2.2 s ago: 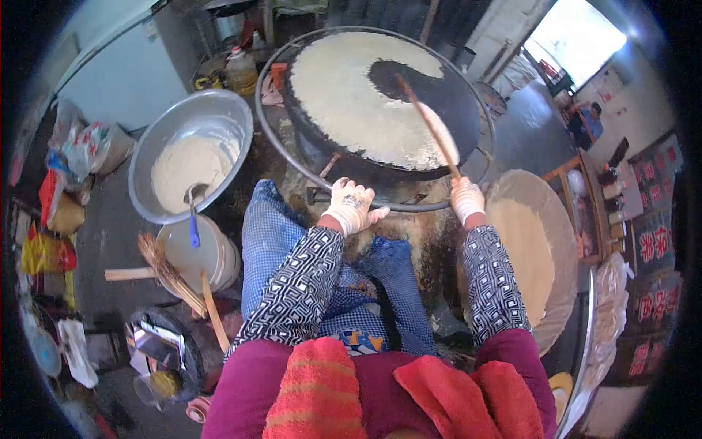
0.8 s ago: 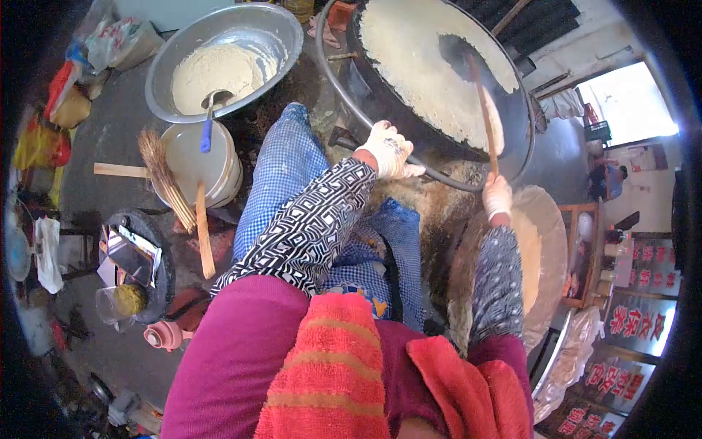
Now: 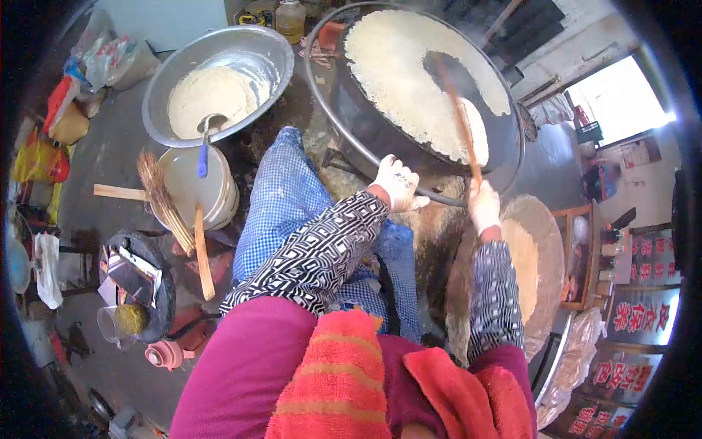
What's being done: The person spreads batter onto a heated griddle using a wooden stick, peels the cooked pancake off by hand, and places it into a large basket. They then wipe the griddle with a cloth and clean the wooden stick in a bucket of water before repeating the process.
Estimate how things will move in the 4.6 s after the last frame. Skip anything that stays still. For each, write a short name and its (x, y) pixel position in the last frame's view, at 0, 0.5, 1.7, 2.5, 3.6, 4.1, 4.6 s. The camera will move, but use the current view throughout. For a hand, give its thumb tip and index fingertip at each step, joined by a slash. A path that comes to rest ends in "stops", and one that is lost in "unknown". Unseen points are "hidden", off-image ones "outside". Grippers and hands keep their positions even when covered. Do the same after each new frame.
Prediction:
wooden batter spreader stick: (462, 119) (479, 134) (468, 137) (468, 133) (432, 127) (446, 148) (434, 116)
left hand: (423, 203)/(407, 184) (408, 192)/(390, 173) (390, 168)/(371, 160) (414, 195)/(396, 177) (376, 178)/(377, 165) (397, 178)/(397, 177) (351, 145)/(349, 142)
right hand: (471, 183)/(478, 191) (483, 179)/(486, 188) (475, 187)/(479, 195) (475, 183)/(479, 192) (459, 208)/(466, 214) (464, 221)/(472, 225) (463, 183)/(470, 190)

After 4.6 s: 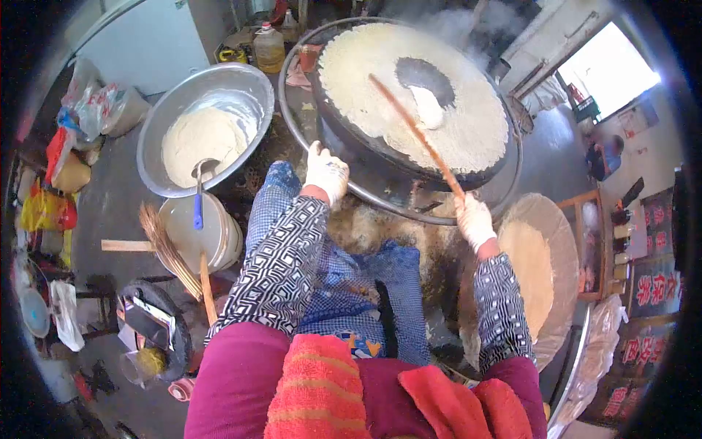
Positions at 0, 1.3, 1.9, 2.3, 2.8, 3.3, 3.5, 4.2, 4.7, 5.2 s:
wooden batter spreader stick: (418, 134) (431, 127) (444, 131) (458, 134) (469, 129) (444, 103) (486, 135) (439, 116) (419, 127) (429, 155)
round rotating griddle with ring rail: (405, 110) (404, 116) (416, 110) (423, 108) (415, 109) (414, 111) (411, 109) (420, 107) stops
metal ladle with blue handle: (200, 191) (200, 191) (200, 191) (200, 191) (200, 191) (200, 191) (200, 191) (200, 191) (199, 180) (219, 125)
left hand: (337, 178)/(335, 175) (366, 202)/(366, 197) (325, 174)/(326, 155) (375, 215)/(371, 198) (313, 164)/(313, 158) (290, 123)/(291, 125) (294, 132)/(295, 133) (389, 245)/(396, 216) (205, 215)/(194, 196) (236, 178)/(223, 148)
right hand: (457, 199)/(465, 205) (466, 189)/(475, 194) (473, 194)/(474, 198) (477, 191)/(480, 200) (489, 185)/(491, 195) (463, 177)/(464, 168) (485, 185)/(484, 178) (447, 169)/(446, 159) (420, 187)/(417, 174) (406, 212)/(409, 201)

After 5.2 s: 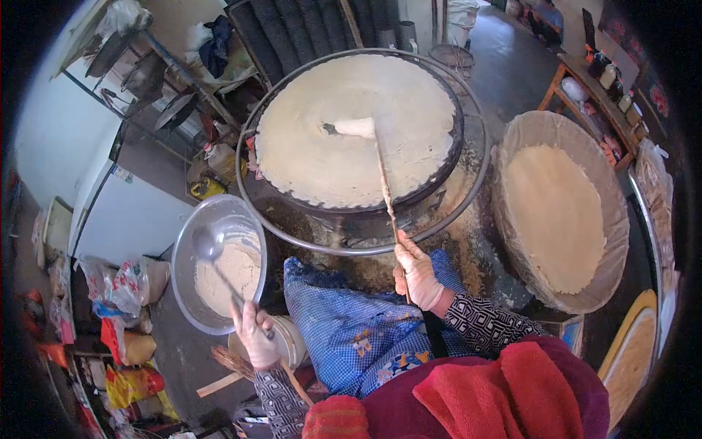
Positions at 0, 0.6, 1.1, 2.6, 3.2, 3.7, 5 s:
wooden batter spreader stick: (385, 187) (365, 174) (428, 128) (334, 191) (347, 173) (412, 131) (314, 210)
metal ladle with blue handle: (223, 274) (354, 160) (270, 207) (247, 295) stops
left hand: (257, 309)/(235, 292) (392, 192)/(360, 175) (269, 257)/(283, 251) (391, 254)/(381, 250) (391, 293)/(379, 276) (355, 261)/(347, 244) (406, 254)/(398, 239)
right hand: (397, 249)/(397, 233) (390, 247)/(385, 234) (447, 179)/(447, 168) (383, 238)/(376, 224) (389, 229)/(381, 213) (438, 181)/(435, 168) (388, 248)/(379, 230)

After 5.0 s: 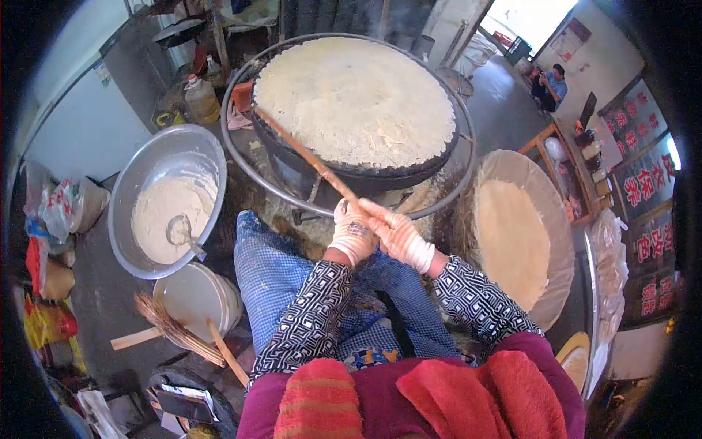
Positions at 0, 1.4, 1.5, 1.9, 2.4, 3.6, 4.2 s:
wooden batter spreader stick: (308, 156) (379, 121) (396, 112) (423, 93) (407, 137) (408, 116) (225, 307)
round rotating griddle with ring rail: (351, 114) (347, 115) (348, 113) (356, 103) (363, 108) (347, 112) (287, 182)
left hand: (375, 234)/(370, 218) (398, 225)/(402, 203) (389, 222)/(390, 211) (313, 212)/(310, 207) (342, 219)/(341, 215) (279, 201)/(275, 200) (381, 268)/(378, 263)
right hand: (373, 217)/(367, 197) (425, 174)/(416, 154) (432, 161)/(425, 143) (445, 127)/(442, 118) (438, 205)/(434, 190) (431, 167)/(429, 154) (311, 329)/(309, 329)

